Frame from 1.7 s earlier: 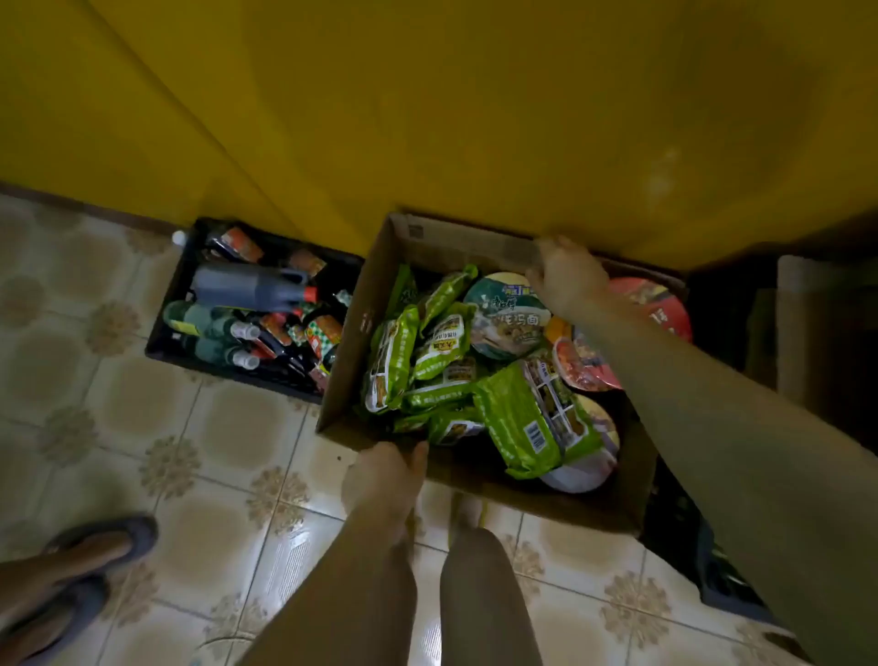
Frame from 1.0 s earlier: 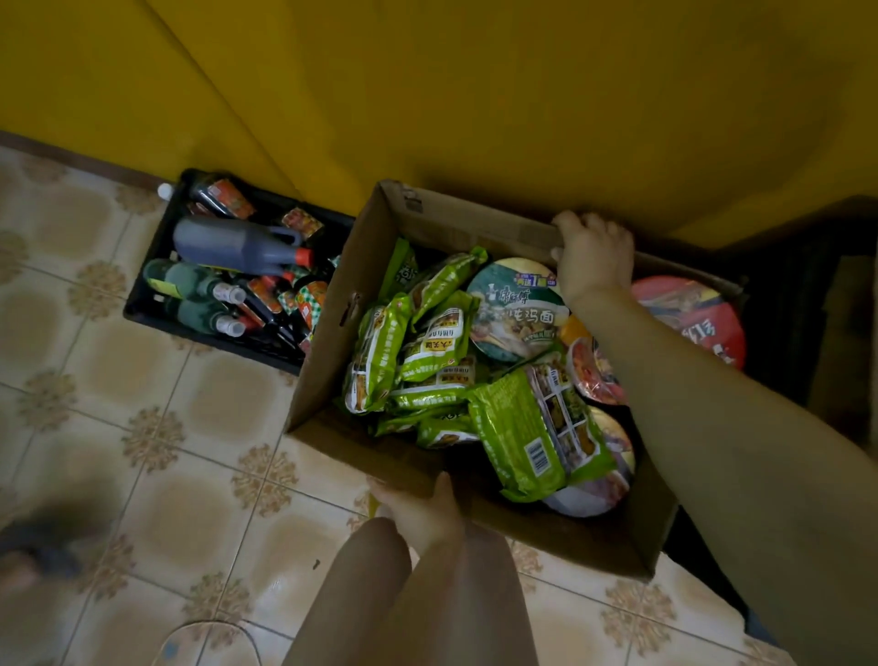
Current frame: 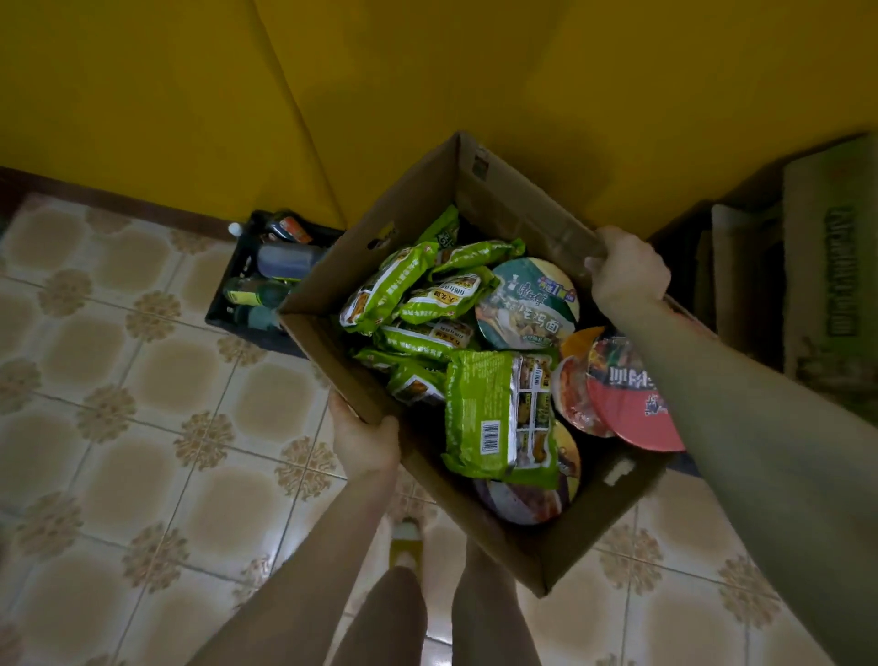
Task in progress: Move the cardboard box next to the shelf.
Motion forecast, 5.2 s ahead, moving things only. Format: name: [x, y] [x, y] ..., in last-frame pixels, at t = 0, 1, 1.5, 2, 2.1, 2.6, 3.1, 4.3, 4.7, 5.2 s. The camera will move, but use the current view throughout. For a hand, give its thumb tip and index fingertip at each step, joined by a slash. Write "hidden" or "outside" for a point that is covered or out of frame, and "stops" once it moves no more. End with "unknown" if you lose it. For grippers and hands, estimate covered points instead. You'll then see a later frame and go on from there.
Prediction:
open cardboard box: [494, 364] outside outside outside outside outside outside outside outside outside
left hand: [390, 421]/[354, 384] outside/[336, 642] outside outside outside outside outside outside outside outside
right hand: [596, 253]/[598, 246] outside outside unknown

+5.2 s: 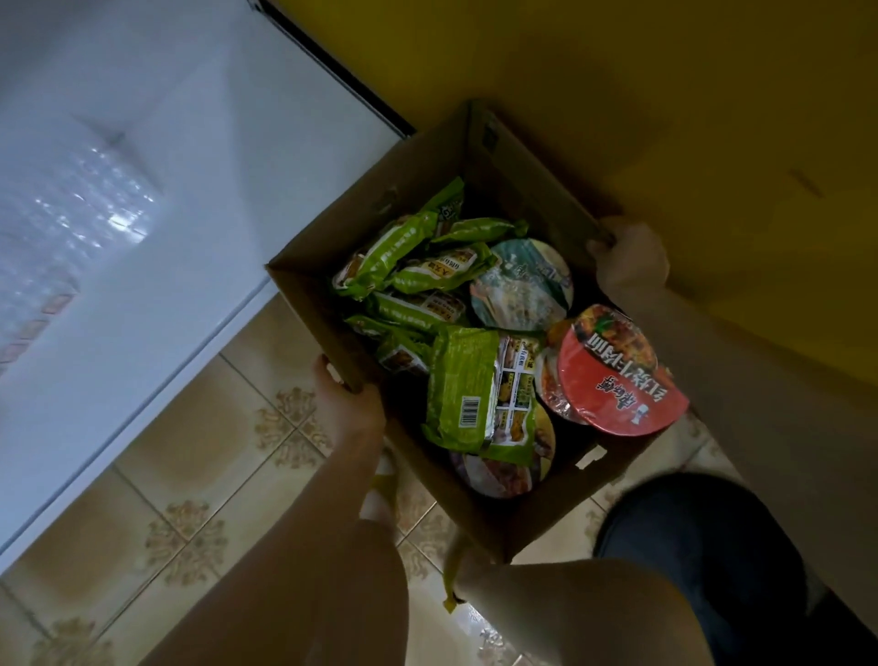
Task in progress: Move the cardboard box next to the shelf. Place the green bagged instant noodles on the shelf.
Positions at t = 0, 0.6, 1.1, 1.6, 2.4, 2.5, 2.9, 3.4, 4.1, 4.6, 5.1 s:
open cardboard box: [477, 332] [469, 315] [469, 308] [470, 301] stops
green instant noodle packet: [384, 254] [384, 254] [384, 254] [384, 254] [383, 249] [389, 250] [386, 241] [350, 173] hidden hidden hidden
green instant noodle packet: [484, 393] [484, 393] [484, 393] [484, 393] [484, 349] [486, 349] [494, 353] [458, 331] hidden hidden hidden
left hand: [364, 384]/[331, 353] [382, 374]/[346, 349] [403, 373]/[370, 354] [408, 369]/[394, 342] [369, 294]/[354, 255] [387, 297]/[362, 251] [367, 269]/[357, 255] [308, 217]/[316, 174] unknown
right hand: [595, 237]/[591, 230] [570, 217]/[563, 209] [575, 221]/[576, 209] [597, 248]/[602, 234] [444, 357]/[497, 343] [434, 362]/[501, 341] [450, 373]/[503, 334] [438, 369]/[472, 343] unknown

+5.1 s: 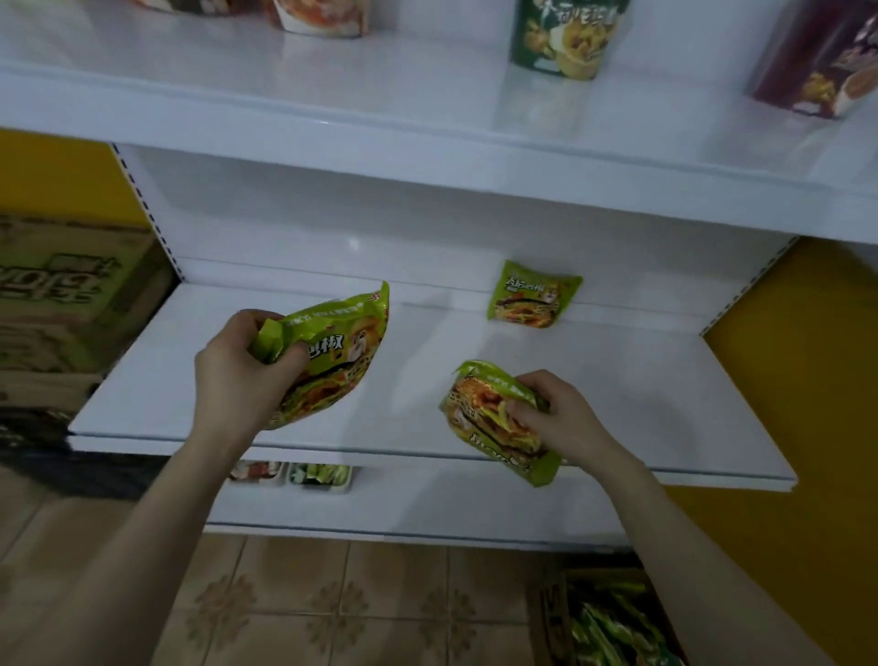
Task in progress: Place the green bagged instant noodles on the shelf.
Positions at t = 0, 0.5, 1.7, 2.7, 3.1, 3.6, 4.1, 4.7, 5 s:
green instant noodle packet: [324, 356] [314, 337] [464, 303] stops
green instant noodle packet: [499, 422] [475, 389] [536, 380] [517, 363] [503, 330] [462, 361] [454, 344] [381, 288] [386, 285]
left hand: [297, 343]/[284, 321] [299, 329]/[286, 321] [455, 283]/[453, 276] [451, 303]/[444, 301] [483, 348]/[483, 344] [444, 365]/[449, 353] [441, 372]/[437, 344] [377, 310]/[378, 296] [385, 305]/[377, 291]
right hand: [506, 401]/[506, 387] [477, 367]/[479, 357] [537, 358]/[537, 354] [518, 339]/[517, 335] [534, 326]/[528, 315] [496, 360]/[519, 335] [481, 356]/[486, 351] [445, 396]/[451, 373] [446, 396]/[451, 372]

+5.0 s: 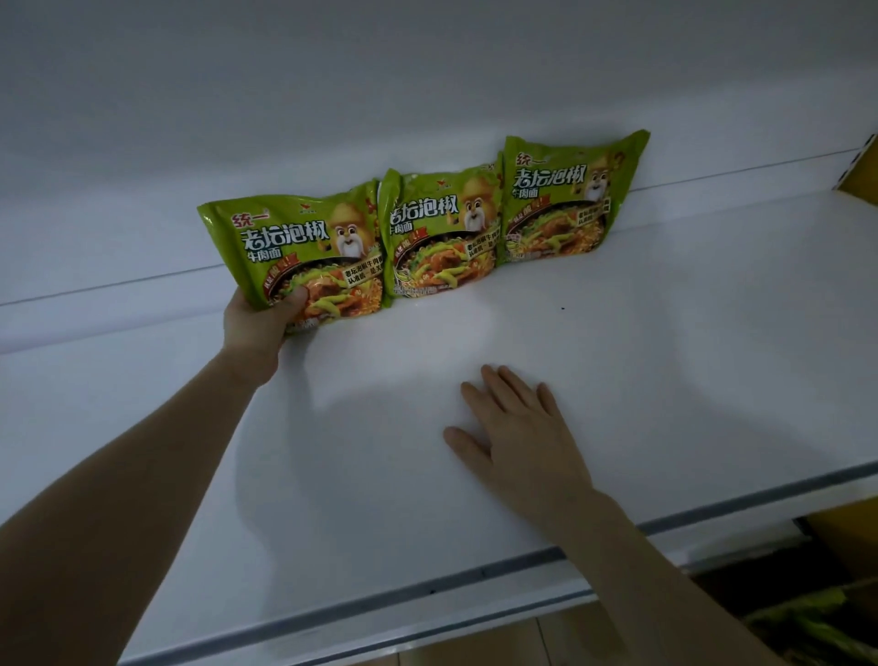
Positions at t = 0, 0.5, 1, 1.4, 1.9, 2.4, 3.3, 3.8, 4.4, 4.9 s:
green instant noodle packet: [299, 257] [303, 249] [316, 247] stops
left hand: [305, 290]/[287, 273] [299, 276]/[273, 280] [387, 361]/[376, 337] [803, 622]/[755, 583] outside outside outside outside outside unknown
right hand: [461, 429]/[456, 372] [458, 430]/[456, 372] [499, 399]/[496, 362] outside outside outside outside outside outside outside

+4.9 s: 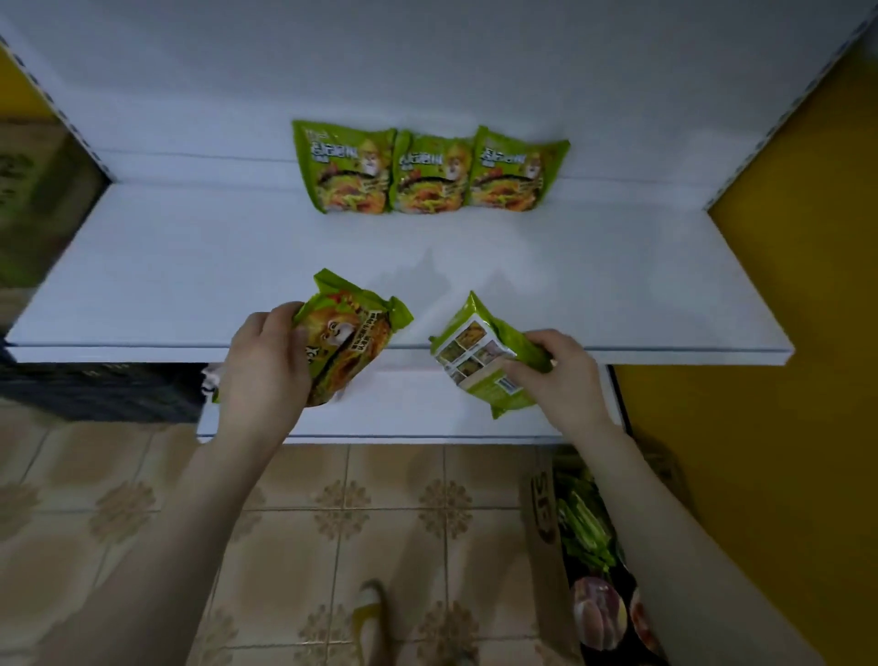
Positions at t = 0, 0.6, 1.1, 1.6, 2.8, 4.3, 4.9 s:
green instant noodle packet: [343, 336] [228, 297] [265, 279] [272, 286] [242, 248] [364, 220] [430, 188]
green instant noodle packet: [487, 357] [380, 284] [400, 300] [399, 306] [347, 182] [336, 177] [336, 177]
left hand: [297, 323]/[291, 301] [172, 292]/[173, 283] [219, 279]/[213, 269] [225, 284]/[220, 274] [192, 239]/[192, 231] [347, 244]/[326, 225] [406, 304]/[374, 286]
right hand: [507, 362]/[514, 339] [403, 300]/[399, 279] [429, 345]/[417, 333] [369, 283]/[373, 254] [369, 161]/[377, 166] [389, 206]/[384, 192] [452, 194]/[459, 192]

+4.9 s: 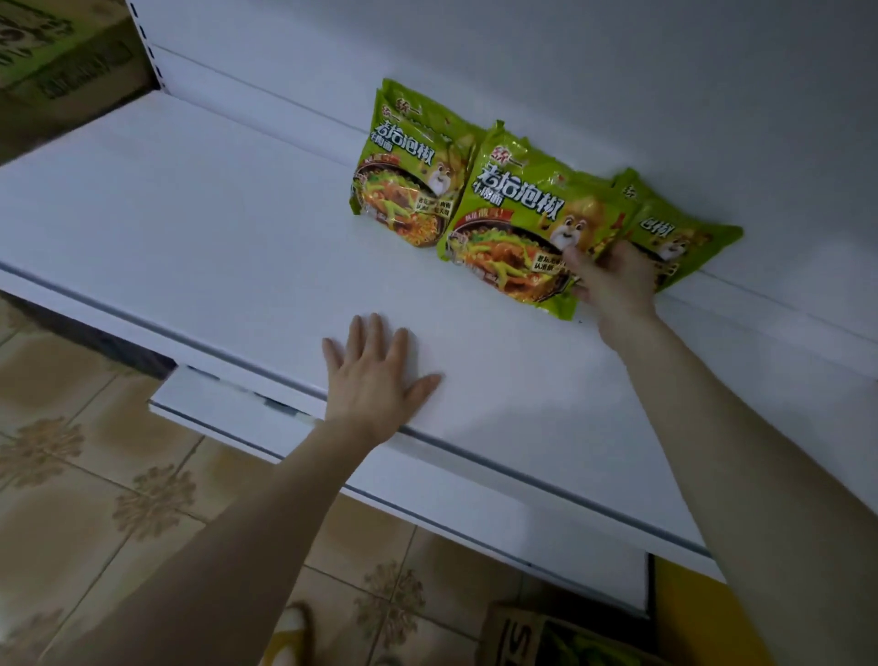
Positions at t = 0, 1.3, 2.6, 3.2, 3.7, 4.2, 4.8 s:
left hand: [436, 368]/[402, 324] [473, 413]/[447, 404] outside outside outside outside outside
right hand: [560, 241]/[573, 242] [568, 314]/[581, 296] outside outside outside outside outside

